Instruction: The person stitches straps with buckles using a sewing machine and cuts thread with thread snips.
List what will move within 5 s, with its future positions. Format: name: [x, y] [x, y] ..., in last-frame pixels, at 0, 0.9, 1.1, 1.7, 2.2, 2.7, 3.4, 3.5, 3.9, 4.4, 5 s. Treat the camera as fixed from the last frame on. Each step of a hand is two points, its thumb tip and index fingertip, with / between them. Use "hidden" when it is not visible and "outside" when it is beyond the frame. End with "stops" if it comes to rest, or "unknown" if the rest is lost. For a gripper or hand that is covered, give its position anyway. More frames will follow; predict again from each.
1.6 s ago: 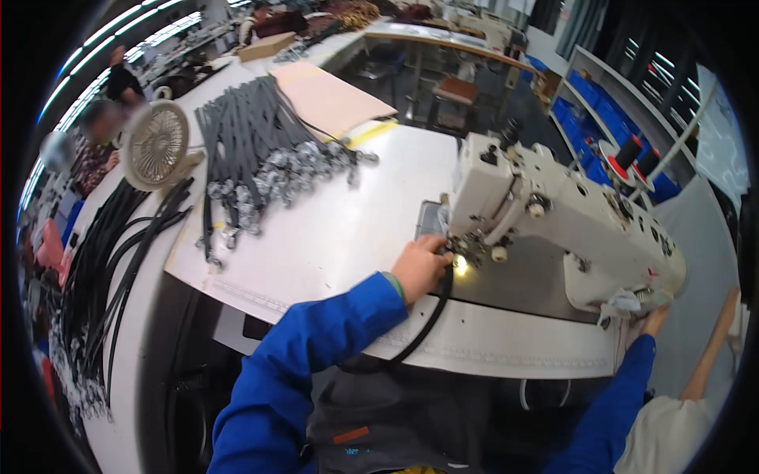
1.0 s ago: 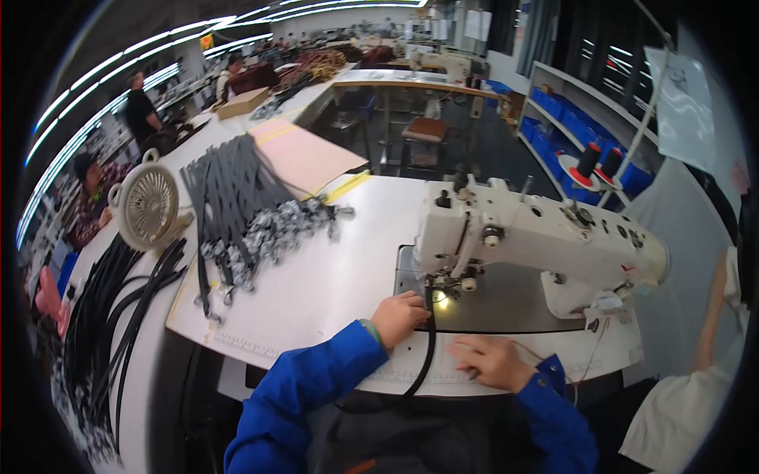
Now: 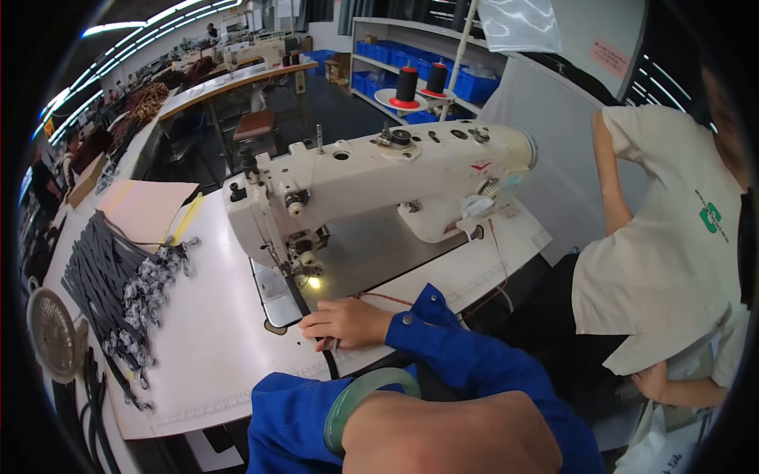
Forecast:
black strap with wrapped buckle: [323, 346] [328, 355] [328, 356] [327, 350] [333, 360] [331, 359] [321, 346] [321, 346] [321, 346] [319, 359] [306, 317]
black strap with wrapped buckle: hidden hidden hidden hidden hidden hidden [211, 226] [210, 239] [217, 255] [229, 248] hidden
thread snips on a cord: [330, 344] [329, 344] [329, 343] [329, 343] [336, 349] [335, 346] [335, 313] [338, 309] [275, 296] hidden hidden
left hand: outside outside outside [395, 406]/[434, 387] [282, 320]/[294, 306] [248, 246]/[251, 236] [234, 238]/[233, 236] [232, 256]/[232, 254] [256, 302]/[244, 286] [250, 305]/[241, 284] [208, 292]/[211, 281]
right hand: [319, 349]/[312, 336] [318, 348]/[314, 336] [319, 348]/[314, 336] [318, 347]/[307, 332] [325, 354]/[318, 340] [321, 353]/[312, 335] [330, 307]/[314, 297] [333, 306]/[319, 297] [295, 296]/[292, 284] [295, 302]/[291, 294] [321, 346]/[314, 338]

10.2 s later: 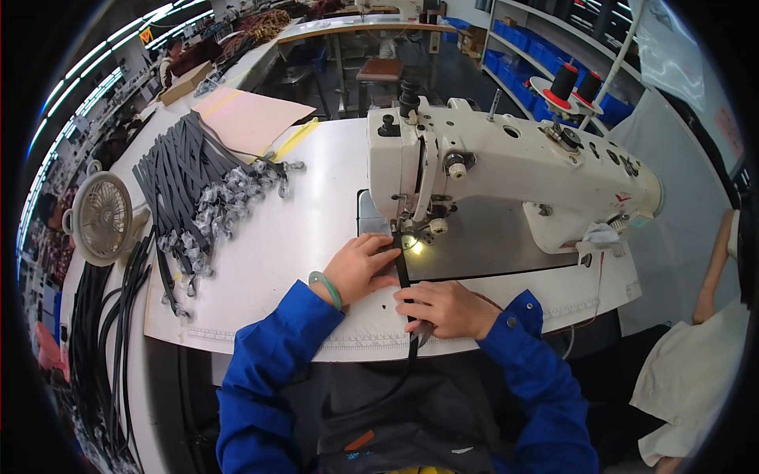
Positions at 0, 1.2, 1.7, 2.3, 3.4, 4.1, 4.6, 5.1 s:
black strap with wrapped buckle: [412, 326] [405, 279] [406, 274] [400, 271] [402, 262] [401, 262] [396, 254] [393, 239]
thread snips on a cord: [423, 333] [423, 333] [423, 333] [421, 332] hidden hidden [540, 333] [535, 320]

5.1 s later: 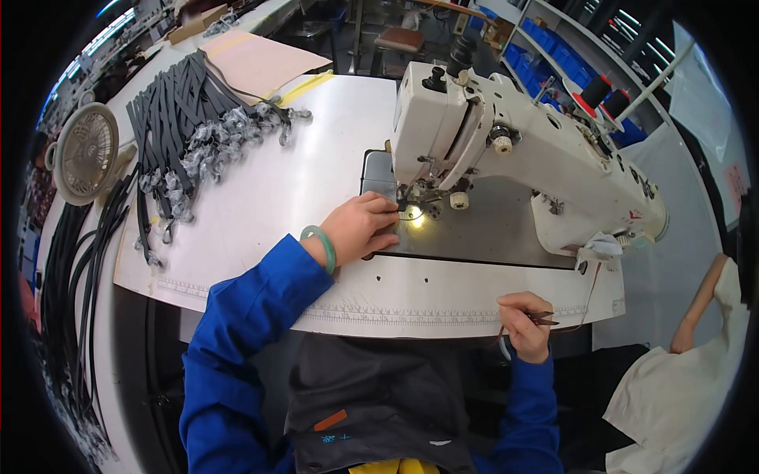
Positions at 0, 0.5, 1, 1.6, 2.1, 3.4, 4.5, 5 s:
black strap with wrapped buckle: [400, 206] [390, 160] [391, 164] [372, 113] [335, 138] [324, 134] [349, 236] [379, 379]
left hand: [392, 239]/[397, 217] [386, 186]/[393, 182] [392, 186]/[393, 186] [391, 189]/[389, 184] [392, 206]/[390, 198] [392, 200]/[389, 194] [413, 270]/[410, 253] [407, 265]/[402, 214]
right hand: [511, 313]/[499, 301] [509, 303]/[497, 295] [645, 247]/[648, 233] [663, 232]/[655, 231] [663, 232]/[655, 231] [660, 234]/[651, 237] [661, 232]/[655, 230] [663, 228]/[654, 234]

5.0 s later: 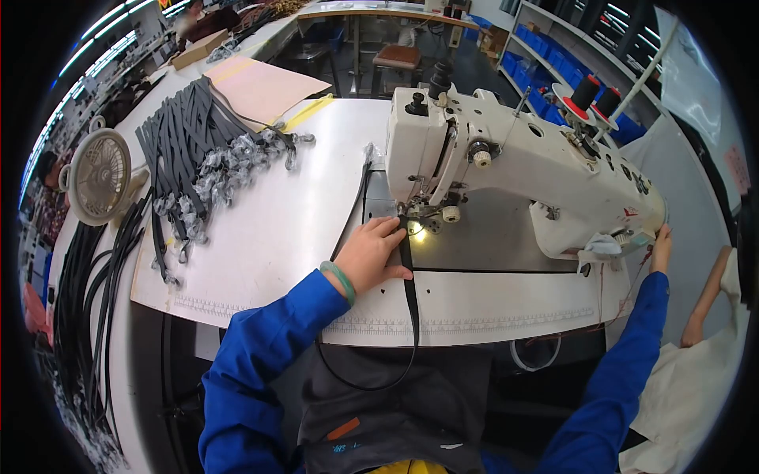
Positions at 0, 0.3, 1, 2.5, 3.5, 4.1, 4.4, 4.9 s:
black strap with wrapped buckle: [385, 386] [386, 386] [383, 386] [420, 332] [408, 258] [413, 304] [414, 314] [413, 311]
left hand: [408, 277]/[402, 230] [408, 277]/[401, 235] [407, 275]/[400, 237] [379, 444]/[425, 425] outside [400, 339]/[427, 326] [378, 274]/[394, 256] [395, 266]/[401, 244]
right hand: [665, 222]/[657, 229] [665, 223]/[658, 228] [664, 223]/[659, 227] [417, 306]/[412, 297] [419, 302]/[413, 297] [419, 314]/[414, 306] [415, 313]/[412, 301] [413, 309]/[410, 293]

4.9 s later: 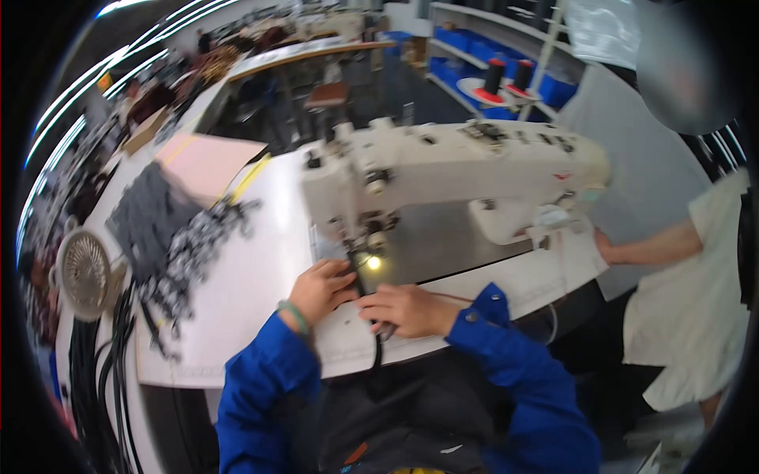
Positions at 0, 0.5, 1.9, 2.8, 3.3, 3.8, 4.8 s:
black strap with wrapped buckle: [377, 332] [374, 332] [367, 308] [370, 325] stops
right hand: [375, 330]/[368, 317] [380, 336]/[367, 324] [378, 338]/[378, 326] [374, 332]/[363, 320] [588, 313]/[524, 355] outside [374, 334]/[367, 324]

